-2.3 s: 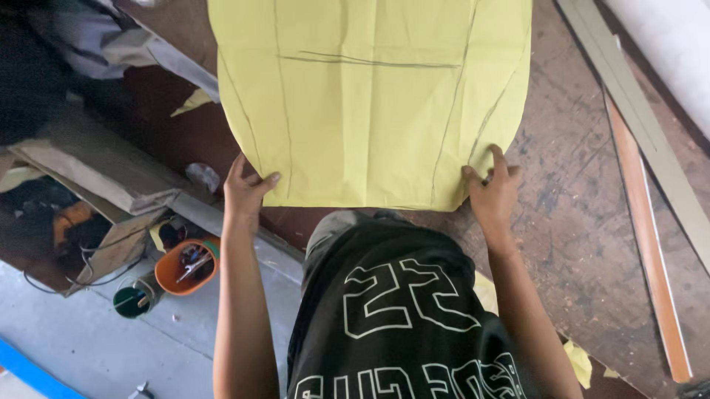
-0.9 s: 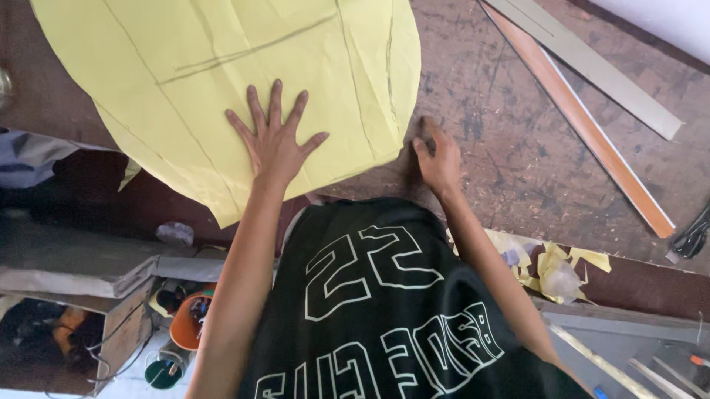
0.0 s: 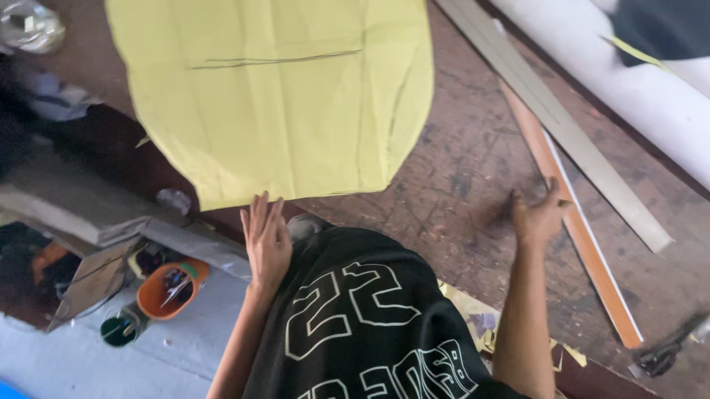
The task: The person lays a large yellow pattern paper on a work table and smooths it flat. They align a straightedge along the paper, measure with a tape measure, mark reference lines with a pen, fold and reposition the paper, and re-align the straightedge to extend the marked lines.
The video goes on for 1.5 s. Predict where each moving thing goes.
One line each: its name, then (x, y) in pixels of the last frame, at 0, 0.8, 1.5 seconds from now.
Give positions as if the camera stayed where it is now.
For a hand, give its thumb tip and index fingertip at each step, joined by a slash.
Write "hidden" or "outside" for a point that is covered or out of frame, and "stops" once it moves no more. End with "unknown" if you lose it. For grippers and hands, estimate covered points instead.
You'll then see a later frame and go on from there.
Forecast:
long grey straightedge: (549, 114) (549, 114) (554, 147)
orange wood-grain strip with white edge: (566, 194) (522, 174) (532, 217)
left hand: (283, 222)/(282, 199) (342, 172)/(327, 133) (320, 179)/(304, 144)
right hand: (518, 193)/(555, 180) (531, 226)/(560, 204) (600, 235)/(624, 213)

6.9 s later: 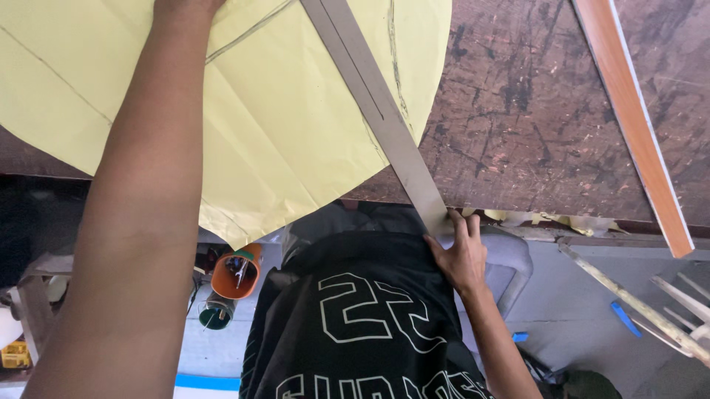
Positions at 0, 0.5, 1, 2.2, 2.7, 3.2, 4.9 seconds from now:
long grey straightedge: (361, 72) (356, 66) (339, 42) hidden hidden outside (347, 50)
black pen with white tip: hidden hidden hidden (411, 189) (369, 128) outside (460, 189)
right hand: (426, 238)/(451, 208) (423, 239)/(449, 210) (423, 239)/(449, 209) (399, 198)/(395, 189) (368, 137)/(370, 121) outside (408, 211)/(445, 182)

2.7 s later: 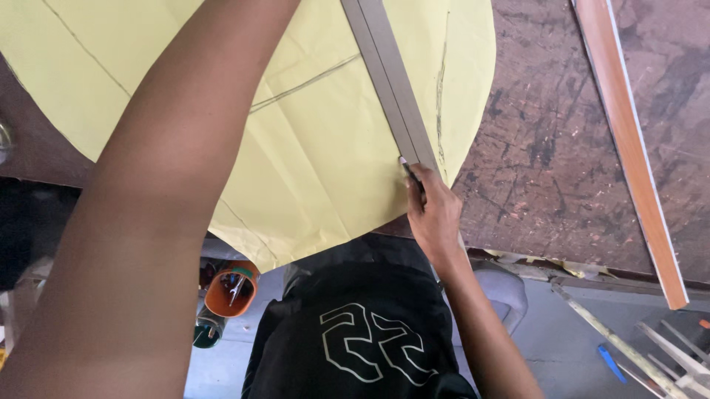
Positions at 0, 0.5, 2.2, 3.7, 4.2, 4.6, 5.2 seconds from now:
large yellow pattern paper: (277, 83) (277, 83) (277, 83) (277, 83) (274, 69) (275, 65) (267, 70)
long grey straightedge: hidden outside (399, 104) (613, 98) stops
black pen with white tip: (412, 174) (348, 22) (484, 234) outside (523, 167) (501, 138) hidden
right hand: (410, 182)/(414, 168) (342, 29)/(343, 4) (433, 249)/(470, 226) outside (520, 171)/(516, 149) (487, 141)/(493, 126) (427, 101)/(472, 63)

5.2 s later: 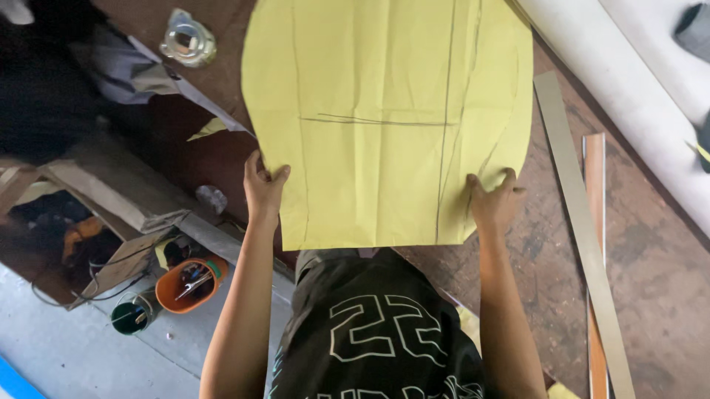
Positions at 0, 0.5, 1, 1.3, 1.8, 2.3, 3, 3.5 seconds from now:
large yellow pattern paper: (383, 111) (386, 117) (419, 140) (435, 149) (427, 147) (433, 146) stops
long grey straightedge: (582, 227) (582, 227) (582, 205) (607, 219) (653, 252) (414, 207) (381, 189) (395, 214)
left hand: (288, 168)/(261, 151) (312, 199)/(297, 190) (361, 226)/(333, 216) (381, 235)/(346, 223) (374, 240)/(339, 228) (318, 221)/(290, 207) (351, 146)/(336, 103) unknown
right hand: (469, 179)/(507, 169) (518, 181)/(551, 172) (579, 257)/(609, 252) (603, 276)/(630, 276) (634, 328)/(663, 328) (440, 267)/(462, 248) (394, 235)/(416, 218) (424, 303)/(451, 280)

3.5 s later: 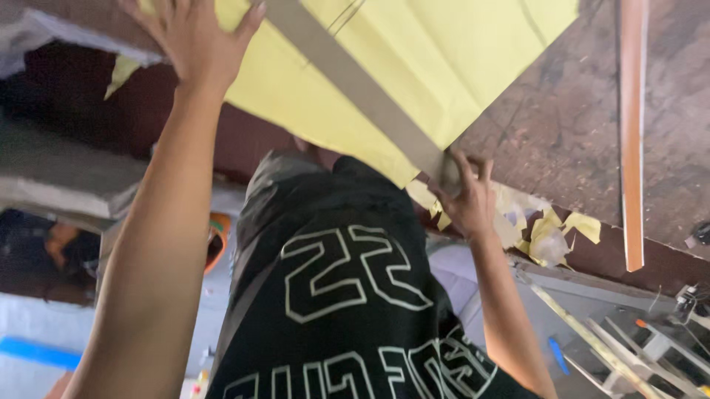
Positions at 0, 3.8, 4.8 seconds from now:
long grey straightedge: (361, 89) (359, 65) (416, 75)
black pen with white tip: hidden (425, 159) (498, 126)
right hand: (429, 185)/(453, 148) (423, 165)/(426, 158) (448, 152)/(484, 122)

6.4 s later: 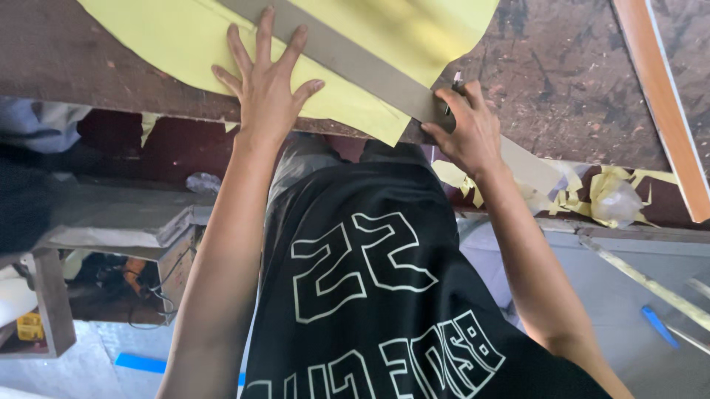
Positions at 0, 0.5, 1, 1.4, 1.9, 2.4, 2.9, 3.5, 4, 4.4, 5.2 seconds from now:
large yellow pattern paper: (322, 22) (322, 22) (322, 22) (322, 22) (322, 22) (322, 22) outside (186, 13) (130, 20) stops
long grey straightedge: (372, 75) (396, 80) (410, 78) (420, 65) (412, 74) (294, 53) outside outside outside stops
black pen with white tip: (455, 89) (471, 89) (469, 84) (377, 68) (484, 136) (456, 105) (573, 48) (595, 102) (449, 50) outside (257, 83)
left hand: (319, 89)/(304, 34) (331, 90)/(322, 34) (337, 85)/(329, 24) (339, 79)/(329, 16) (335, 85)/(327, 25) (265, 106)/(215, 83) (228, 121)/(219, 134) (175, 148)/(152, 154) (165, 90)/(111, 79) (242, 56)/(201, 16) outside
right hand: (427, 129)/(440, 93) (439, 128)/(454, 93) (452, 108)/(451, 90) (382, 72)/(377, 62) (484, 143)/(479, 128) (432, 147)/(454, 116) (535, 54)/(535, 51) (583, 85)/(585, 93) (472, 24)/outside (273, 45)/outside (252, 74)/(241, 74)

